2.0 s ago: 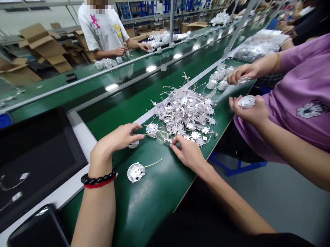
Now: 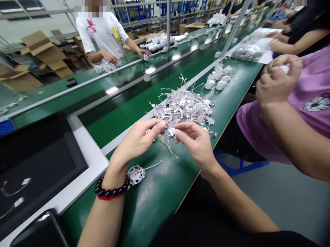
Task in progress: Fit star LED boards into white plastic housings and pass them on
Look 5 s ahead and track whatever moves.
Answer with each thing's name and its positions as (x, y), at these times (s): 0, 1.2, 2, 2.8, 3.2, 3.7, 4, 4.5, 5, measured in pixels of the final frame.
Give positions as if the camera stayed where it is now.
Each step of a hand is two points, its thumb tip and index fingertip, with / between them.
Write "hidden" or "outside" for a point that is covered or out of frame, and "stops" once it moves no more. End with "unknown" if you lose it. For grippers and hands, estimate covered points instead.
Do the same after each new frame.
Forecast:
star LED board with wires: (169, 132) (167, 131) (160, 127) (160, 127) (160, 129) (158, 127) (157, 127) (164, 136) (157, 129)
left hand: (167, 124)/(170, 127) (168, 128)/(167, 132) (162, 126)/(159, 124) (161, 130)/(162, 120) (165, 130)/(164, 120) (163, 128)/(161, 119) (161, 130)/(160, 119) (167, 140)/(168, 130) (161, 131)/(158, 122)
right hand: (173, 131)/(175, 128) (169, 130)/(169, 132) (166, 132)/(161, 131) (164, 131)/(165, 134) (166, 131)/(170, 134) (164, 141)/(165, 144) (172, 127)/(167, 135) (171, 133)/(166, 147) (161, 134)/(165, 136)

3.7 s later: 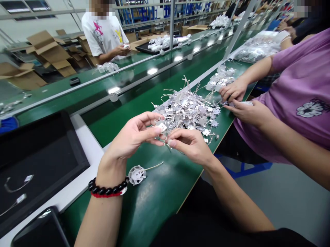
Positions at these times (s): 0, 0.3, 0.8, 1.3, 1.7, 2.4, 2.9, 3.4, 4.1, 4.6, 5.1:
star LED board with wires: (161, 128) (160, 128) (167, 136) (160, 129) (158, 129) (158, 127) (157, 129) (157, 133) (134, 172) (136, 176) (136, 177)
left hand: (166, 129)/(164, 119) (165, 130)/(164, 120) (170, 141)/(171, 131) (165, 131)/(162, 122) (163, 129)/(158, 122) (161, 124)/(158, 117) (162, 130)/(161, 120) (161, 132)/(160, 124) (135, 180)/(135, 167) (136, 184)/(135, 170) (136, 184)/(135, 171)
right hand: (167, 142)/(167, 144) (175, 128)/(170, 136) (175, 134)/(168, 148) (164, 135)/(167, 137) (163, 135)/(160, 131) (162, 128)/(162, 133) (163, 129)/(165, 139) (160, 134)/(162, 140) (140, 169)/(145, 170) (140, 170)/(148, 172) (139, 171)/(148, 172)

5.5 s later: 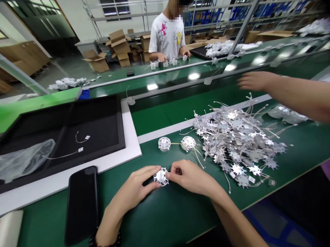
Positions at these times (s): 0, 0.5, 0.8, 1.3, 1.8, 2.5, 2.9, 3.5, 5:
right hand: (167, 173)/(176, 180) (170, 175)/(167, 177) (175, 176)/(170, 179) (173, 174)/(171, 176) (174, 172)/(168, 169) (178, 169)/(172, 166) (173, 171)/(180, 181) (181, 170)/(175, 167) (176, 175)/(173, 180)

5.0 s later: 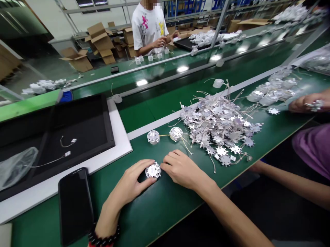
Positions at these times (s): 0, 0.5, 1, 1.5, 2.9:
white round plastic housing: (153, 172) (153, 171) (153, 166) (153, 166) (151, 154)
star LED board with wires: (153, 170) (153, 169) (153, 165) (153, 165) (151, 153)
left hand: (154, 177)/(155, 163) (154, 176)/(156, 166) (148, 176)/(146, 156) (145, 170)/(147, 159) (136, 159)/(136, 150)
right hand: (166, 165)/(164, 170) (166, 165)/(164, 168) (155, 167)/(154, 143) (159, 147)/(160, 147) (154, 165)/(141, 137)

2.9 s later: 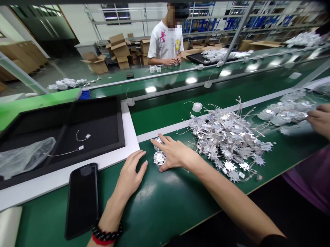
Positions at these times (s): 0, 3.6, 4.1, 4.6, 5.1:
white round plastic housing: hidden (139, 108) (134, 121) (140, 134) (147, 175)
white round plastic housing: hidden (154, 123) (144, 128) (156, 140) (154, 186)
white round plastic housing: hidden hidden hidden (144, 163) (137, 205)
right hand: (161, 170)/(151, 140) (139, 110)/(138, 107) (139, 135)/(135, 123) (154, 147)/(146, 138) (161, 191)/(146, 201)

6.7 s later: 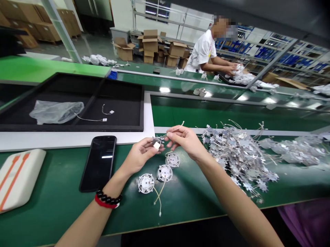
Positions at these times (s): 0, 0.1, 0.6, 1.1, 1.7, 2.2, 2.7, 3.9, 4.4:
star LED board with wires: (157, 142) (156, 141) (154, 141) (159, 148) (156, 147) (157, 149) stops
left hand: (159, 148)/(160, 143) (157, 146)/(159, 143) (158, 147)/(157, 140) (157, 145)/(160, 143) (153, 144)/(156, 141) (155, 150)/(159, 142) (156, 151)/(161, 143) (161, 150)/(157, 145) (160, 150)/(156, 145)
right hand: (166, 133)/(166, 132) (167, 132)/(167, 128) (159, 145)/(156, 141) (162, 142)/(152, 136) (163, 142)/(161, 148) (162, 147)/(159, 149) (164, 144)/(165, 150) (160, 151)/(158, 142) (163, 149)/(164, 151)

